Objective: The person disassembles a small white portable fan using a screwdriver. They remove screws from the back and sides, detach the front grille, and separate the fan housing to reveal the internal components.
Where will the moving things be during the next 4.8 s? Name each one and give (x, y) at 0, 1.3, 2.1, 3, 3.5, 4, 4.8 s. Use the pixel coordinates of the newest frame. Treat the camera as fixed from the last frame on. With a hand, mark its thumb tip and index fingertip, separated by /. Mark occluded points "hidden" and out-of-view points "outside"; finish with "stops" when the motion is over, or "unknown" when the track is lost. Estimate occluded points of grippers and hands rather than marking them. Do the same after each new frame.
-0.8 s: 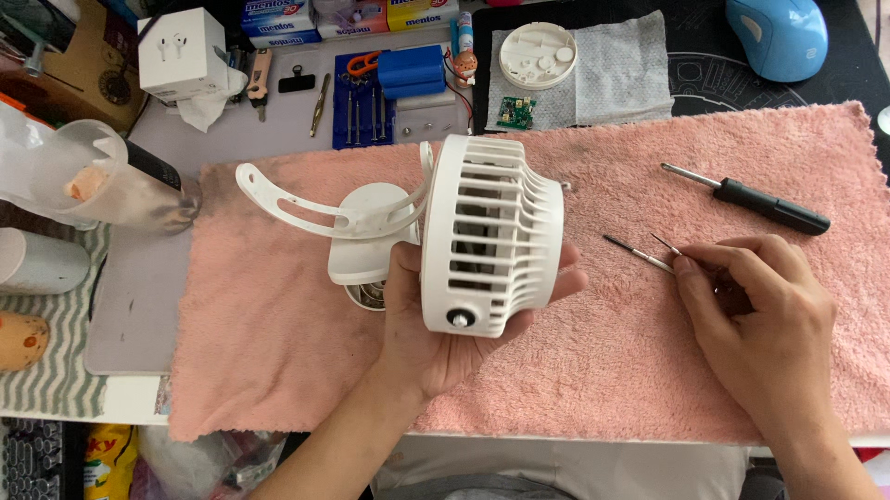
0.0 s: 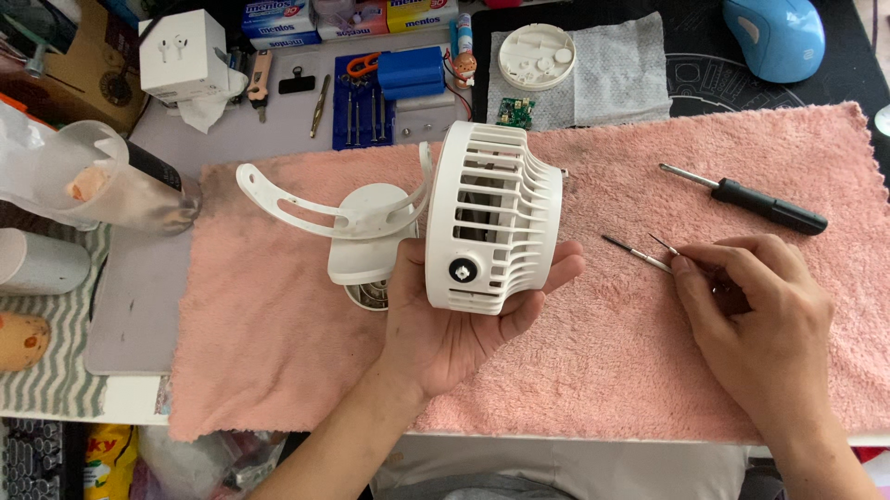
white round fan housing: (492, 218) (520, 260) (420, 240) (432, 242) (433, 243) (435, 244) (491, 253)
left hand: (434, 239)/(542, 225) (451, 271)/(536, 242) (456, 257)/(530, 268) (461, 259)/(535, 264) (457, 253)/(537, 267) (461, 257)/(542, 269) (432, 232)/(515, 216)

